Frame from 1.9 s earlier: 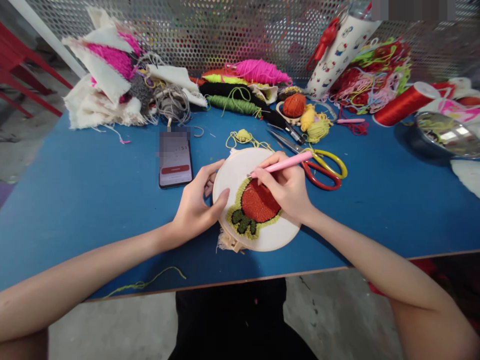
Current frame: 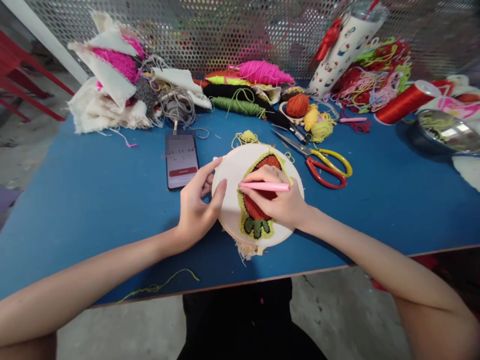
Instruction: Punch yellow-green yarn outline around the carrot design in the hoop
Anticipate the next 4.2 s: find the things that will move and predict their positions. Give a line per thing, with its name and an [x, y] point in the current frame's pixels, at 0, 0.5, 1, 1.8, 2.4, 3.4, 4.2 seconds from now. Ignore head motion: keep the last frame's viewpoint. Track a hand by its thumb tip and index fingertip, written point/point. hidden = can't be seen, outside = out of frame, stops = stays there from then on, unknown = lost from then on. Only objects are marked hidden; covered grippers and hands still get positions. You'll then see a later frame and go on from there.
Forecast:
pink punch needle: [265, 186] [285, 170] [294, 166] [280, 177] [291, 169] [294, 163] [292, 168]
right hand: [243, 190]/[241, 189] [257, 177]/[259, 178] [265, 172]/[268, 176] [250, 183]/[253, 184] [263, 175]/[263, 177] [267, 167]/[267, 172] [259, 172]/[261, 175]

